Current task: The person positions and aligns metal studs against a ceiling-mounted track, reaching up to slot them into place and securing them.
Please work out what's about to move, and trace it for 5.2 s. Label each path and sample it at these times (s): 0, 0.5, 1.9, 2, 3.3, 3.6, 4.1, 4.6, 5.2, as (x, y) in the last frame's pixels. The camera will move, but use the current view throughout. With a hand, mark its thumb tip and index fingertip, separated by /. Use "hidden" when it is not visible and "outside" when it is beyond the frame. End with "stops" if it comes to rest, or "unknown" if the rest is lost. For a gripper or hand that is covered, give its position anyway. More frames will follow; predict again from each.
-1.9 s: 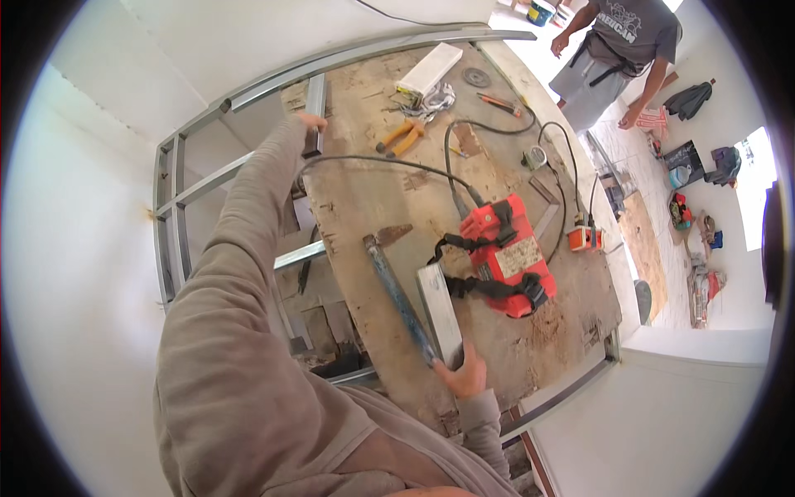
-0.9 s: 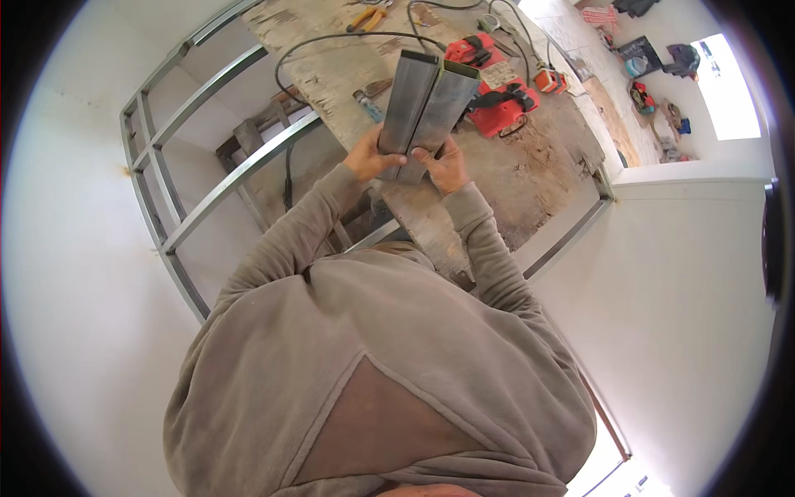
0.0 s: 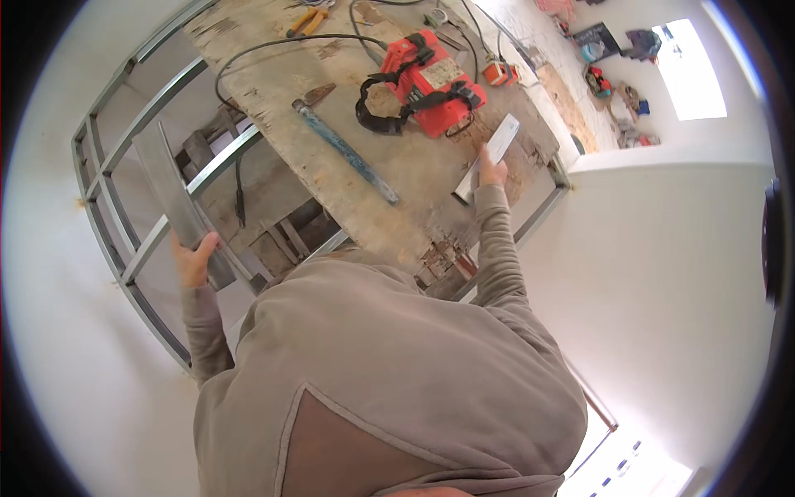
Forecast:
short rectangular steel tube: (181, 209) (183, 301) (178, 286) (177, 296) (179, 311) (180, 313) (178, 352) (266, 386) (264, 387)
short rectangular steel tube: (487, 158) (435, 173) stops
left hand: (213, 234)/(197, 217) (211, 314)/(196, 304) (172, 366)/(170, 356) (160, 354)/(161, 342) (177, 306)/(176, 299) (177, 308)/(178, 300) (189, 356)/(178, 341) (274, 387)/(254, 381) (275, 389)/(253, 383)
right hand: (482, 148)/(492, 156) (525, 93)/(528, 94) (186, 314)/(184, 295) (187, 324)/(186, 306) (207, 347)/(214, 330) (215, 350)/(219, 335) (301, 258)/(314, 250) (297, 246)/(318, 238) (296, 251)/(308, 243)

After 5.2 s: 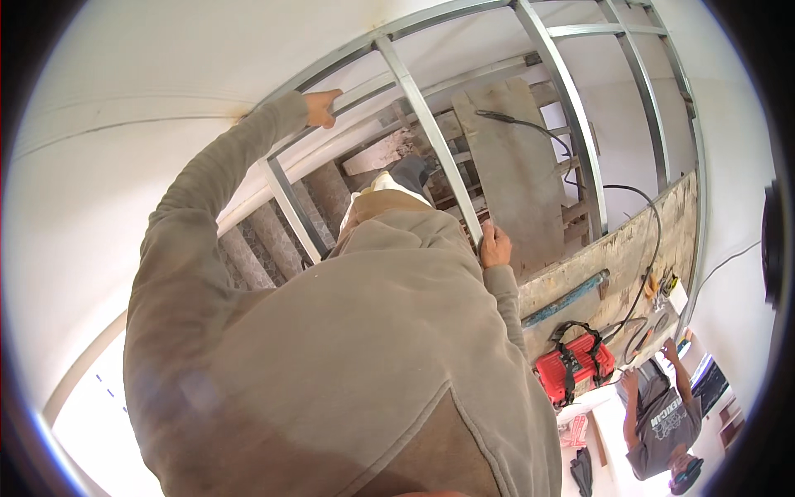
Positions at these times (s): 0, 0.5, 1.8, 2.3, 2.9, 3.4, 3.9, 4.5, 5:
short rectangular steel tube: (333, 108) (383, 50) (467, 42) (455, 30) (432, 22) (463, 41) (452, 48) (469, 58) (469, 52)
left hand: (330, 126)/(339, 93) (383, 68)/(397, 31) (477, 57)/(483, 52) (467, 41)/(474, 37) (443, 32)/(456, 27) (467, 49)/(478, 50) (485, 55)/(479, 53) (494, 77)/(480, 42) (489, 75)/(475, 42)
right hand: (488, 222)/(485, 229) (483, 226)/(481, 231) (483, 234)/(483, 238) (555, 260)/(548, 261) (632, 312)/(632, 316) (621, 350)/(623, 356) (581, 209)/(585, 192) (428, 89)/(424, 97) (413, 80)/(415, 94)

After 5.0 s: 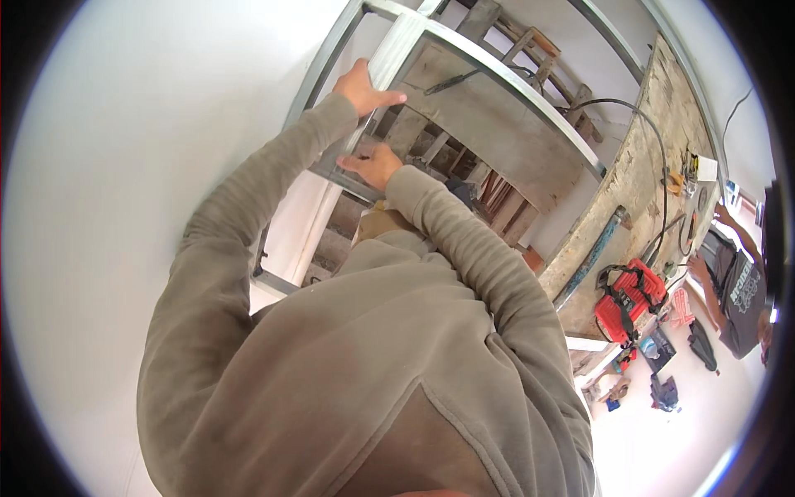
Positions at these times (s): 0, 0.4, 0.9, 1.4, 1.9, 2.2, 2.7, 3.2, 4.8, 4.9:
short rectangular steel tube: (370, 89) (378, 88) (379, 87) (381, 87) (378, 85) (374, 84) (471, 73) (649, 187) hidden hidden
small yellow pencil: (358, 157) (364, 171) hidden hidden hidden (453, 113) (525, 204) (547, 243) (579, 266) (582, 269)
left hand: (403, 101)/(369, 71) (400, 107)/(363, 73) (396, 109)/(366, 90) (394, 110)/(369, 94) (394, 109)/(368, 91) (390, 108)/(364, 88) (445, 62)/(512, 91) (669, 184)/(663, 201) unknown
right hand: (342, 159)/(355, 161) (352, 179)/(355, 176) (420, 58)/(415, 52) (409, 54)/(403, 49) (407, 50)/(400, 48) (469, 105)/(458, 99) (535, 209)/(528, 204) (551, 246)/(555, 237) (585, 267)/(585, 263) (588, 271)/(588, 268)

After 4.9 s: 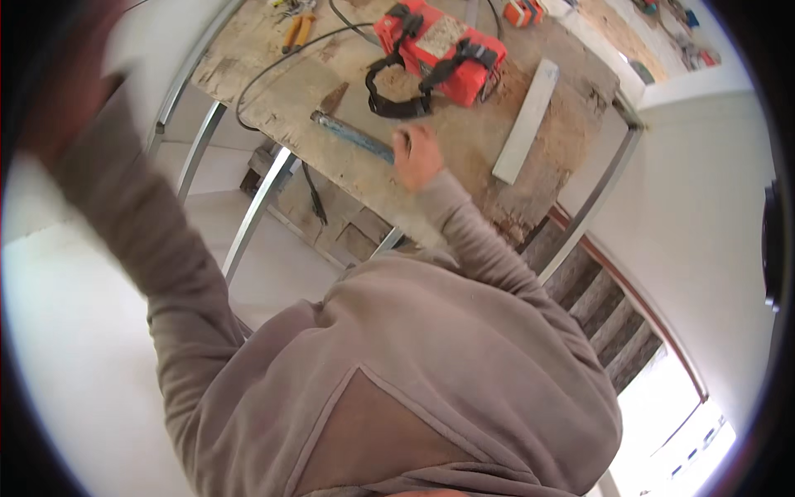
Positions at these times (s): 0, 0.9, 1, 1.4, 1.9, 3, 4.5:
short rectangular steel tube: (525, 121) (529, 117) (531, 116) (533, 104) (250, 313) (331, 409) (347, 382)
small yellow pencil: (406, 139) (461, 114) (461, 114) hidden hidden hidden hidden
right hand: (393, 142)/(396, 137) (506, 133)/(540, 127) (515, 133)/(547, 133) (529, 130)/(518, 100) (270, 299)/(263, 290) (325, 347)/(306, 366) outside

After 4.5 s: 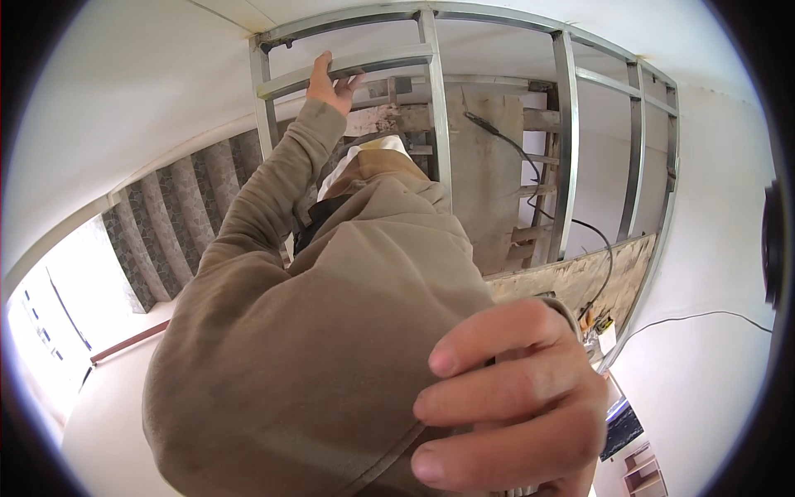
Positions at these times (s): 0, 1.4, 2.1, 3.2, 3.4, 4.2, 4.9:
short rectangular steel tube: (344, 67) (337, 62) (326, 52) (342, 60) (356, 69) (364, 80) (351, 86)
left hand: (329, 55)/(331, 59) (324, 50)/(330, 54) (311, 38)/(321, 41) (333, 46)/(325, 53) (345, 55)/(336, 77) (358, 64)/(358, 86) (340, 73)/(336, 80)
right hand: (445, 489)/outside (429, 164)/(440, 160) (420, 156)/(430, 159) (434, 159)/(448, 163) (444, 165)/(456, 172) (454, 163)/(464, 167) (434, 167)/(450, 166)

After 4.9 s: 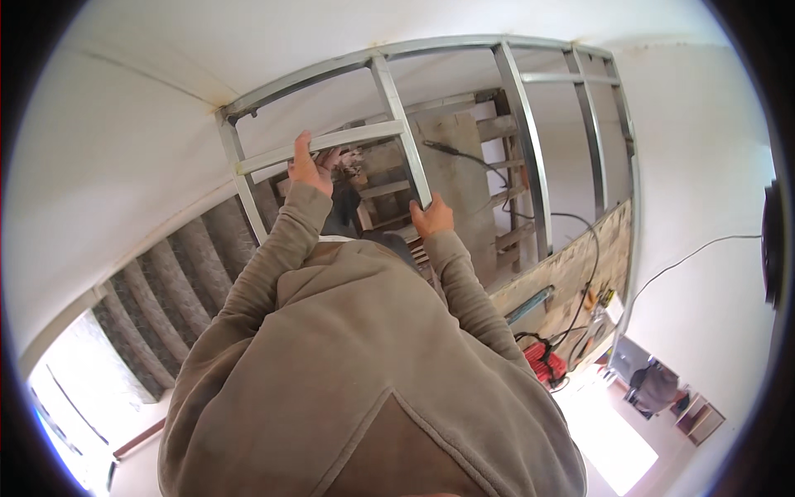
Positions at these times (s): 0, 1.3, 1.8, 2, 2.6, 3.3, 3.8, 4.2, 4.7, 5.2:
short rectangular steel tube: (320, 144) (313, 120) (290, 99) (292, 113) (318, 118) (323, 120) (312, 125) (310, 128) (307, 124) (315, 131)
left hand: (308, 134)/(303, 140) (294, 120)/(288, 112) (275, 98)/(287, 94) (282, 108)/(293, 104) (308, 117)/(301, 108) (315, 116)/(313, 111) (306, 125)/(298, 116) (304, 127)/(299, 123) (290, 115)/(288, 116) (300, 128)/(291, 120)
right hand: (413, 203)/(427, 199) (409, 207)/(423, 200) (491, 294)/(491, 293) (483, 344)/(489, 348) (504, 350)/(510, 353) (449, 210)/(453, 191) (370, 169)/(366, 163) (352, 112)/(346, 112) (352, 102)/(345, 110) (363, 103)/(356, 104)

